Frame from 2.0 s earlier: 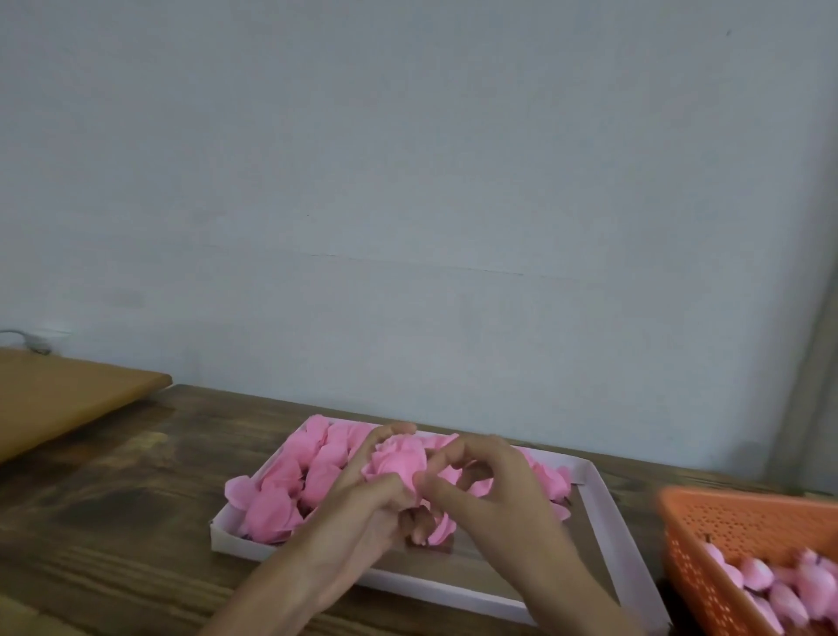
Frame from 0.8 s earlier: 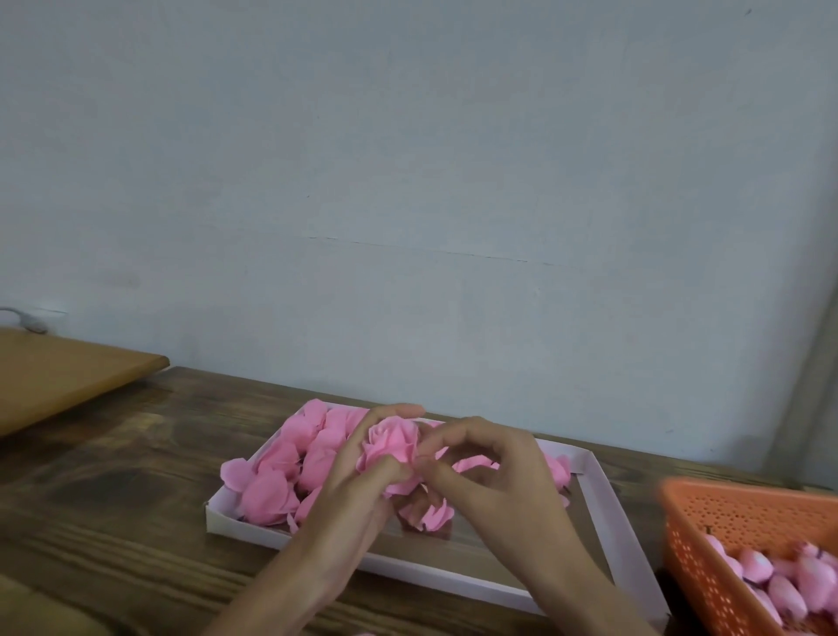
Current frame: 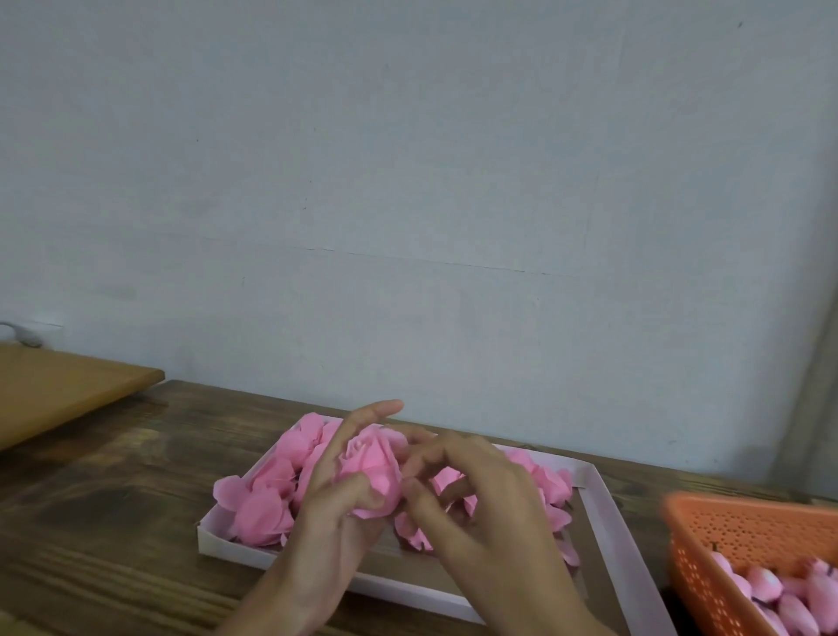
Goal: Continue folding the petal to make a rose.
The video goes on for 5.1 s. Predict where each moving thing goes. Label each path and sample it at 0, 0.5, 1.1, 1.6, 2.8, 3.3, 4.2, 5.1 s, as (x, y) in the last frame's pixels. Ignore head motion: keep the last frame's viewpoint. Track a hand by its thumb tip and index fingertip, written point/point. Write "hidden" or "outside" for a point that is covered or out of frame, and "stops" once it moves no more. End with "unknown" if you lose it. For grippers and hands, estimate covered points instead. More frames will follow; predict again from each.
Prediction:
pink artificial rose: (371, 472) (372, 466) (390, 490) (420, 510) (433, 509) (430, 509) (430, 501) (426, 523)
left hand: (386, 507)/(411, 416) (414, 499)/(411, 425) (455, 525)/(431, 457) (415, 499)/(435, 485) (433, 501)/(464, 464) (430, 513)/(458, 471) (424, 554)/(457, 461) (477, 573)/(460, 490)
right hand: (410, 489)/(405, 484) (400, 484)/(396, 484) (413, 500)/(388, 463) (415, 531)/(413, 491) (420, 528)/(443, 494) (429, 528)/(420, 507) (418, 512)/(410, 512) (416, 546)/(403, 519)

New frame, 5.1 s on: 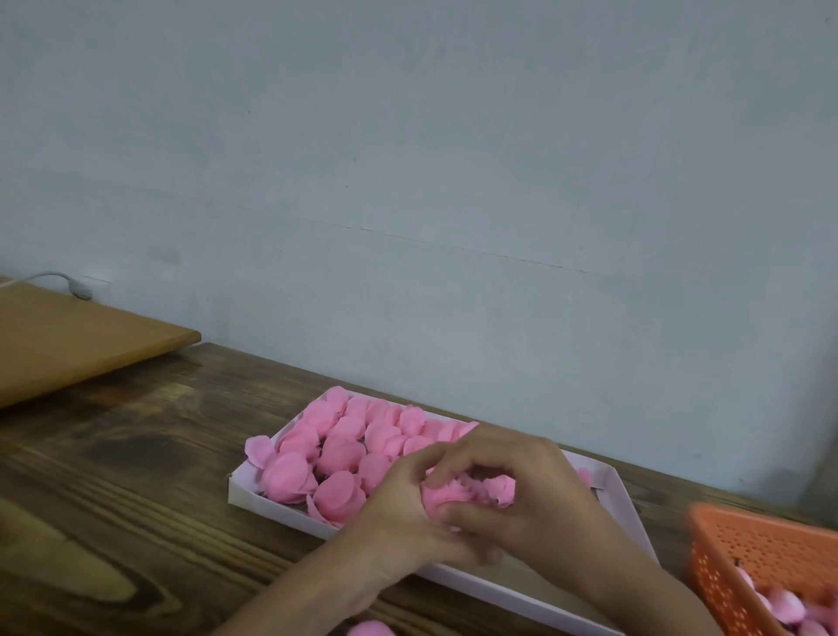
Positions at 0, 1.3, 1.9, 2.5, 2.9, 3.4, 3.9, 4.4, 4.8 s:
pink artificial rose: (450, 498) (400, 456) (385, 447) (386, 454) (386, 455) (398, 466) (387, 450) (375, 434) (393, 456)
left hand: (496, 552)/(484, 473) (463, 467)/(453, 458) (432, 449)/(428, 456) (407, 461)/(414, 452) (428, 412)/(441, 417) (463, 440)/(446, 470) (452, 420)/(449, 465) (449, 419)/(411, 436) (444, 458)/(429, 431)
right hand: (440, 518)/(431, 491) (408, 458)/(388, 458) (428, 477)/(381, 432) (422, 507)/(379, 464) (386, 499)/(393, 453) (406, 470)/(381, 463) (399, 475)/(385, 463) (446, 453)/(441, 471) (419, 479)/(391, 452)

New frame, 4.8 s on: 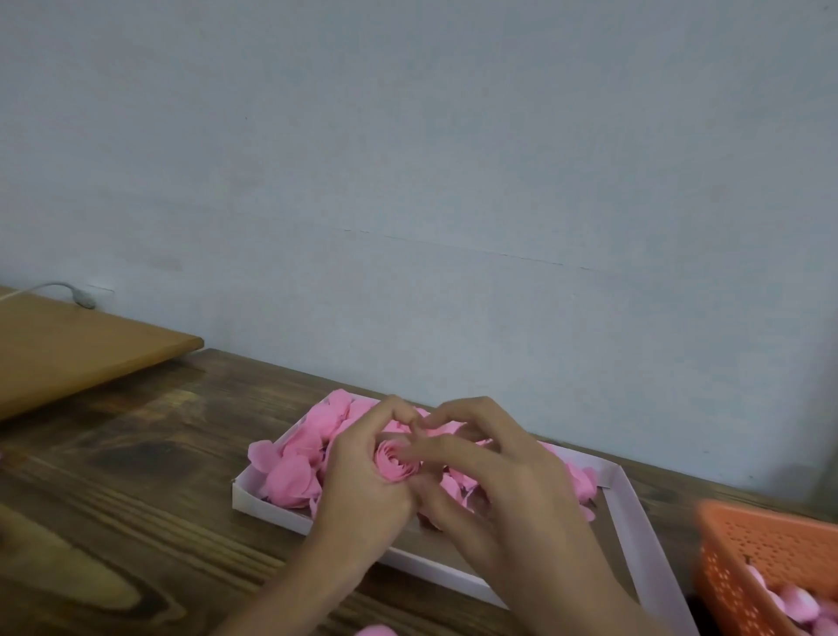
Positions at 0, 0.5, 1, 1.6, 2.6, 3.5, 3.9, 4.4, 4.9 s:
pink artificial rose: (394, 459) (403, 472) (400, 476) (391, 451) (453, 433) (449, 418) (431, 427) (443, 442) (437, 425)
left hand: (447, 460)/(430, 432) (435, 484)/(443, 463) (435, 475)/(433, 464) (450, 428)/(426, 430) (452, 432)/(440, 418) (449, 442)/(424, 421) (465, 444)/(458, 394) (466, 442)/(487, 428) (453, 426)/(459, 407)
right hand: (421, 482)/(392, 455) (420, 497)/(397, 472) (418, 502)/(391, 485) (400, 489)/(391, 450) (457, 461)/(443, 436) (451, 452)/(475, 420) (446, 457)/(470, 439) (454, 460)/(432, 454) (465, 439)/(469, 415)

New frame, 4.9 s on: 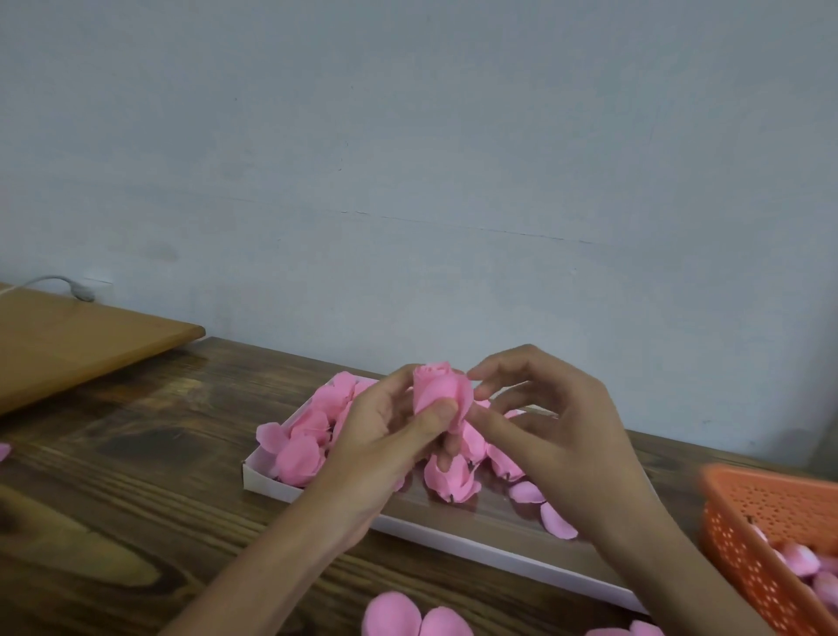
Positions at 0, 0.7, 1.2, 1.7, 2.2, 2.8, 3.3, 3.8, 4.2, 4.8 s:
pink artificial rose: (443, 397) (449, 437) (445, 443) (453, 453) (453, 445) (425, 433) (430, 442) (423, 440) (400, 423) (442, 404)
left hand: (459, 397)/(464, 380) (492, 464)/(499, 425) (484, 460)/(483, 441) (490, 474)/(502, 446) (494, 455)/(499, 418) (452, 429)/(475, 430) (445, 437)/(482, 421) (435, 435)/(462, 414) (426, 386)/(432, 387) (465, 400)/(459, 373)
right hand: (471, 409)/(475, 385) (458, 450)/(446, 437) (446, 457)/(459, 463) (445, 462)/(446, 461) (444, 459)/(432, 425) (444, 435)/(430, 419) (442, 443)/(425, 431) (441, 439)/(421, 427) (412, 462)/(418, 425) (456, 416)/(442, 395)

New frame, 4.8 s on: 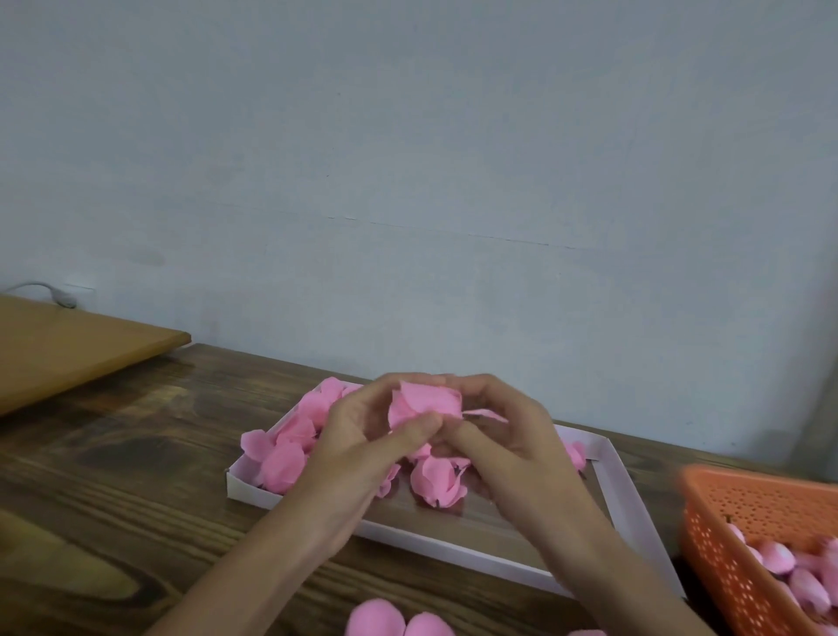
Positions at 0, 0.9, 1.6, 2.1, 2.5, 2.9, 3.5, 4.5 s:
pink artificial rose: (424, 409) (414, 423) (380, 434) (390, 443) (398, 437) (387, 424) (396, 434) (384, 438)
left hand: (445, 405)/(442, 378) (467, 471)/(458, 386) (436, 403)/(405, 424) (419, 395)/(391, 438) (465, 455)/(449, 442) (451, 414)/(429, 426) (425, 457)/(443, 437) (441, 404)/(438, 445)
right hand: (438, 421)/(424, 400) (423, 428)/(403, 422) (383, 467)/(377, 476) (379, 474)/(387, 461) (417, 416)/(373, 452) (455, 406)/(440, 387) (403, 463)/(390, 423) (384, 452)/(373, 461)

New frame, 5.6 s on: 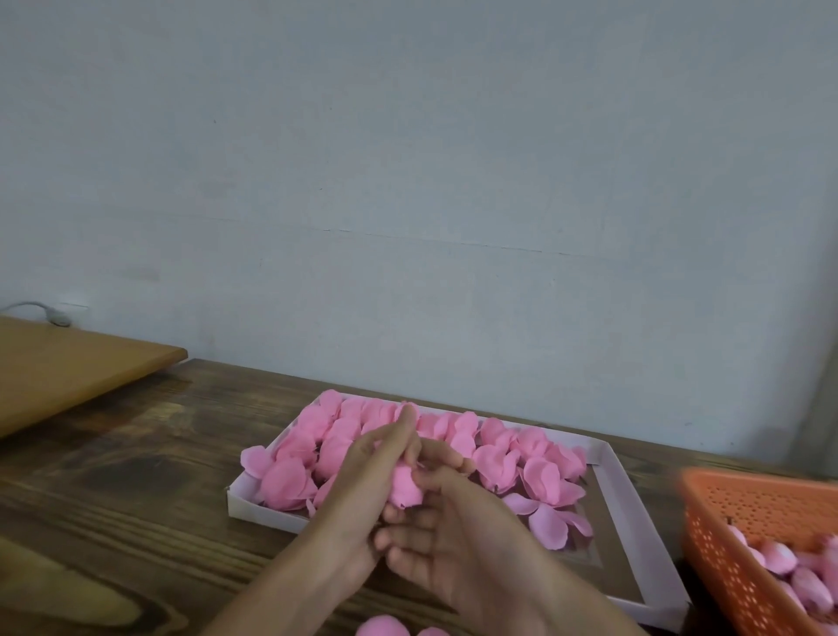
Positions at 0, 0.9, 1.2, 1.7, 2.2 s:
pink artificial rose: (399, 473) (407, 440) (408, 472) (405, 484) (407, 517)
left hand: (423, 395)/(418, 468) (427, 425)/(427, 395) (435, 468)/(413, 428) (438, 483)/(405, 451) (430, 496)/(416, 502)
right hand: (401, 474)/(381, 493) (418, 448)/(404, 489) (419, 519)/(405, 455) (421, 517)/(396, 483) (436, 530)/(413, 507)

